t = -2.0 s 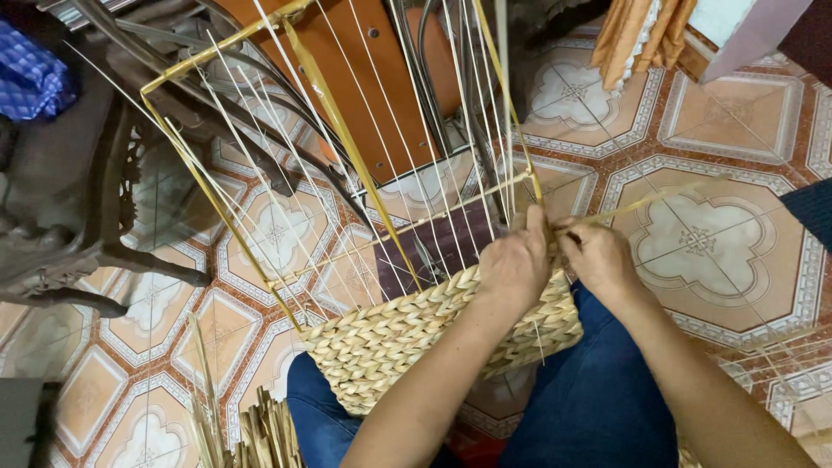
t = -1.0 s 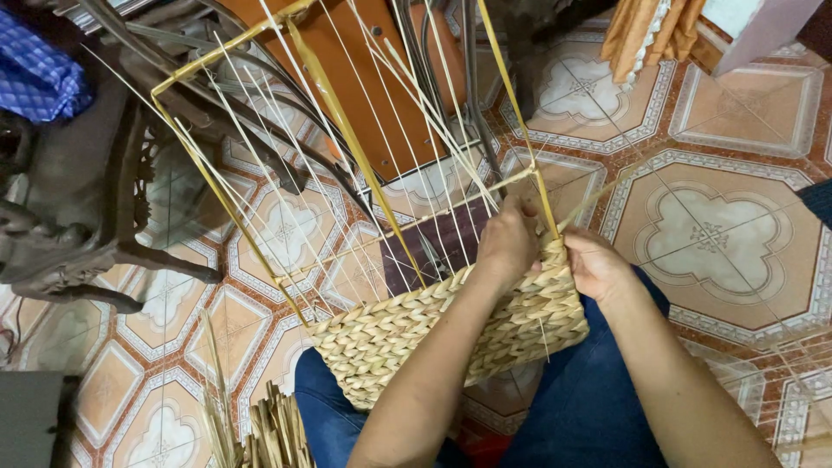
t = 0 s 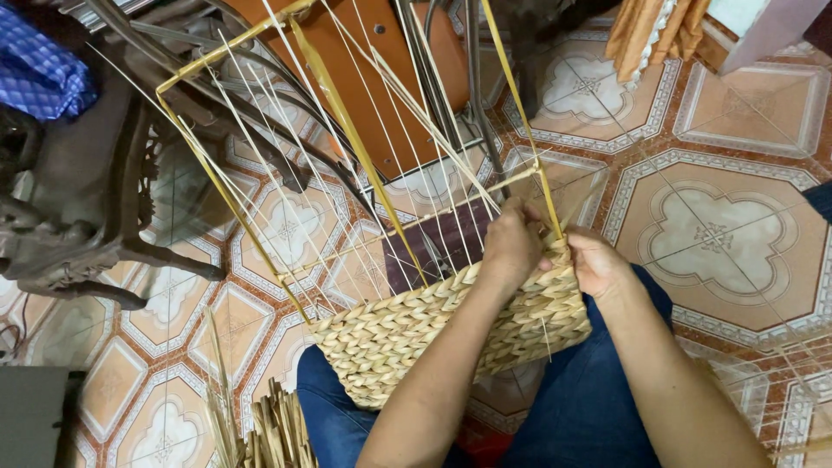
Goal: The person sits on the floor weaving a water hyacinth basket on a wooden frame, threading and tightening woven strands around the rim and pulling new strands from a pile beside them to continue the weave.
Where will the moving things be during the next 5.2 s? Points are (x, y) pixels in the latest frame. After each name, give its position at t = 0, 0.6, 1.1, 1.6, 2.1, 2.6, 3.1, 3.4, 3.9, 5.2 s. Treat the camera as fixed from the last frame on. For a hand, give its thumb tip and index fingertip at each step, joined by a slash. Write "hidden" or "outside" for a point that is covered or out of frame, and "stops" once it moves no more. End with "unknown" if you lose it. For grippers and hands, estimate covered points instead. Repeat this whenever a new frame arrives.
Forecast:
woven water hyacinth basket on frame: (422, 312) (421, 308) (412, 304) (462, 331) (463, 345) (437, 309) (430, 311) (435, 307) (426, 309) (446, 302)
dried water hyacinth strand: hidden hidden hidden hidden hidden (536, 286) (518, 256) (539, 234) (524, 280) (511, 315)
left hand: (534, 225)/(538, 220) (526, 241)/(530, 218) (526, 229)/(530, 208) (524, 220)/(531, 197) (527, 269)/(539, 232) (507, 384)/(521, 334) (521, 273)/(524, 263) (536, 224)/(539, 229) (504, 249)/(496, 247) (314, 330)/(339, 325)
right hand: (562, 231)/(549, 230) (563, 227)/(551, 222) (571, 228)/(569, 223) (553, 235)/(557, 222) (558, 232)/(562, 220) (567, 239)/(567, 226) (555, 242)/(547, 225) (558, 230)/(553, 215) (543, 235)/(533, 227) (571, 217)/(571, 213)

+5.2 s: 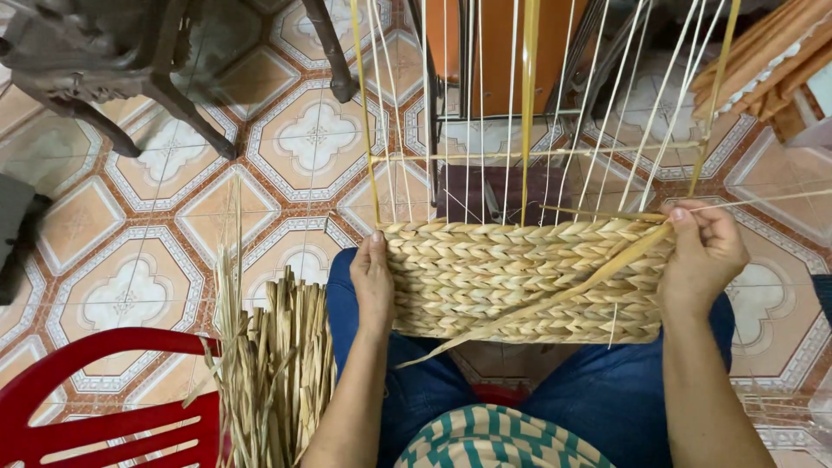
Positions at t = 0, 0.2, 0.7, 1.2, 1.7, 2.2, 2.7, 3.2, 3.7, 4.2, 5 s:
woven water hyacinth basket on frame: (523, 254) (525, 252) (540, 253) (552, 253) (521, 257) (511, 247) (507, 248) (525, 263) (500, 245) (490, 241) (493, 245)
dried water hyacinth strand: (572, 289) (566, 290) (569, 296) (572, 301) (555, 298) (610, 261) (607, 268) (604, 215) (642, 101) (483, 220) (448, 243)
dried water hyacinth strand: hidden hidden hidden hidden (364, 289) (409, 253) (420, 263) (383, 284) (414, 278) (591, 246) hidden
left hand: (376, 236)/(398, 241) (383, 237)/(402, 239) (309, 291)/(309, 282) (301, 306)/(290, 316) (472, 210)/(485, 200) (655, 215)/(652, 212) (643, 222)/(639, 217) (599, 223)/(595, 217) (635, 199)/(632, 199) (580, 208)/(583, 206) (639, 220)/(609, 217)

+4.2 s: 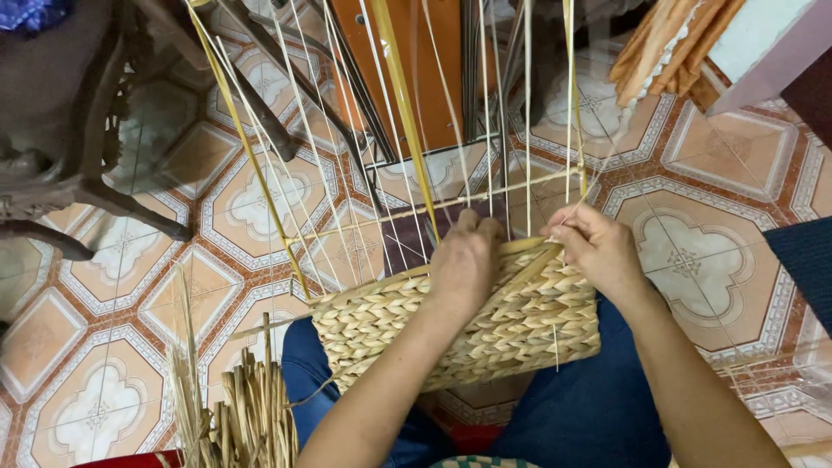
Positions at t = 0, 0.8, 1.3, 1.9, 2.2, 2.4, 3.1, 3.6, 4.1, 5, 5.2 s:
woven water hyacinth basket on frame: (422, 292) (423, 299) (435, 297) (433, 301) (428, 299) (435, 299) (459, 312) (464, 301) (462, 304) (462, 293) (480, 312)
dried water hyacinth strand: (410, 274) (377, 309) (435, 260) hidden hidden hidden hidden hidden hidden hidden hidden
left hand: (499, 243)/(502, 240) (548, 251)/(522, 251) (543, 218)/(543, 226) (542, 255)/(529, 225) (505, 262)/(500, 251) (495, 283)/(509, 259) (517, 235)/(517, 234) (475, 248)/(466, 251) (486, 265)/(470, 266) (444, 201)/(461, 163) (500, 261)/(486, 214)
right hand: (551, 232)/(544, 225) (538, 240)/(535, 235) (551, 232)/(550, 224) (534, 246)/(529, 241) (537, 232)/(534, 231) (540, 227)/(536, 221) (531, 234)/(528, 233) (514, 243)/(509, 238) (508, 248)/(502, 239) (506, 243)/(499, 239) (505, 254)/(498, 257)

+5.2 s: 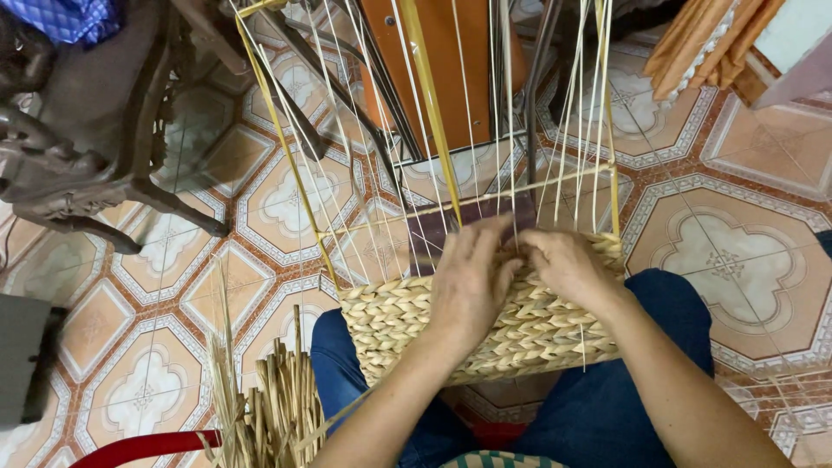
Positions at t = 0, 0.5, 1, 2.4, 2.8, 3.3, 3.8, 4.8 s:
woven water hyacinth basket on frame: (501, 306) (510, 299) (492, 295) (475, 290) (488, 291) (483, 294) (482, 286) (490, 317)
left hand: (520, 254)/(507, 207) (492, 286)/(504, 246) (502, 245)/(483, 243) (414, 295)/(412, 289) (486, 271)/(490, 255) (472, 213)/(490, 206) (461, 272)/(443, 254) (473, 304)/(467, 281)
right hand: (527, 249)/(520, 252) (530, 232)/(529, 227) (511, 244)/(512, 242) (492, 265)/(488, 254) (508, 244)/(504, 242) (504, 238)/(499, 232) (491, 249)/(489, 248) (474, 249)/(477, 241)

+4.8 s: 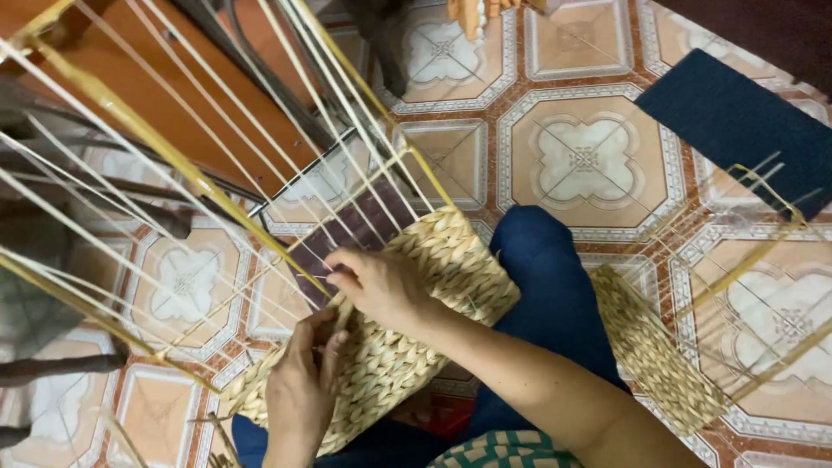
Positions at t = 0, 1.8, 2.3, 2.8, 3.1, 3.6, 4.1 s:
woven water hyacinth basket on frame: (370, 335) hidden (392, 297) (331, 351) (341, 328) (301, 346) (349, 323)
thin white weaving stick: hidden hidden outside outside outside (220, 310) (213, 250)
left hand: (342, 335)/(327, 316) outside outside outside outside (349, 433)/(342, 421) (348, 337)/(342, 333)

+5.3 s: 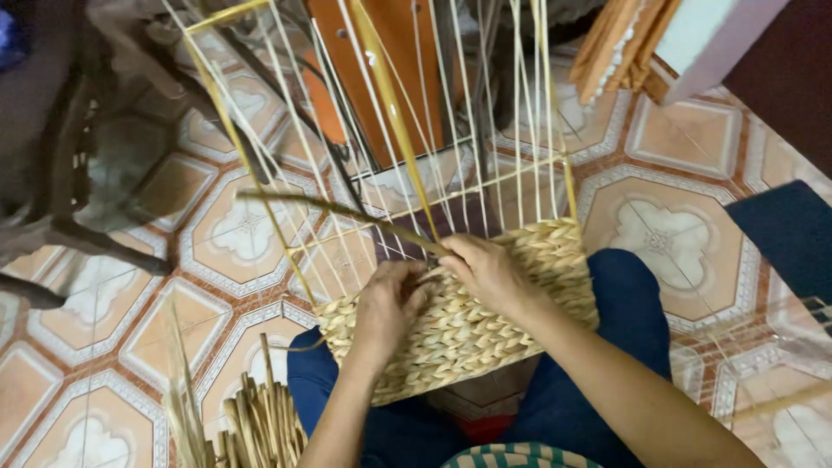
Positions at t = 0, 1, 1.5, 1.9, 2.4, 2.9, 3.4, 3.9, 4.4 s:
thin white weaving stick: (422, 143) (400, 103) (396, 159) (396, 159) (396, 159) hidden hidden hidden hidden
left hand: (425, 282)/(424, 268) (406, 263)/(400, 263) (375, 287)/(386, 290) (352, 290)/(367, 296) (372, 326)/(381, 337) (390, 300)/(380, 283) (416, 250)/(432, 261) (387, 303)/(379, 295) (285, 335)/(267, 343)
right hand: (443, 259)/(446, 254) (449, 255)/(447, 247) (508, 251)/(500, 243) (508, 252)/(499, 246) (505, 253)/(499, 244) (437, 275)/(435, 266) (450, 256)/(441, 254) (443, 262)/(444, 260) (445, 269)/(441, 260)

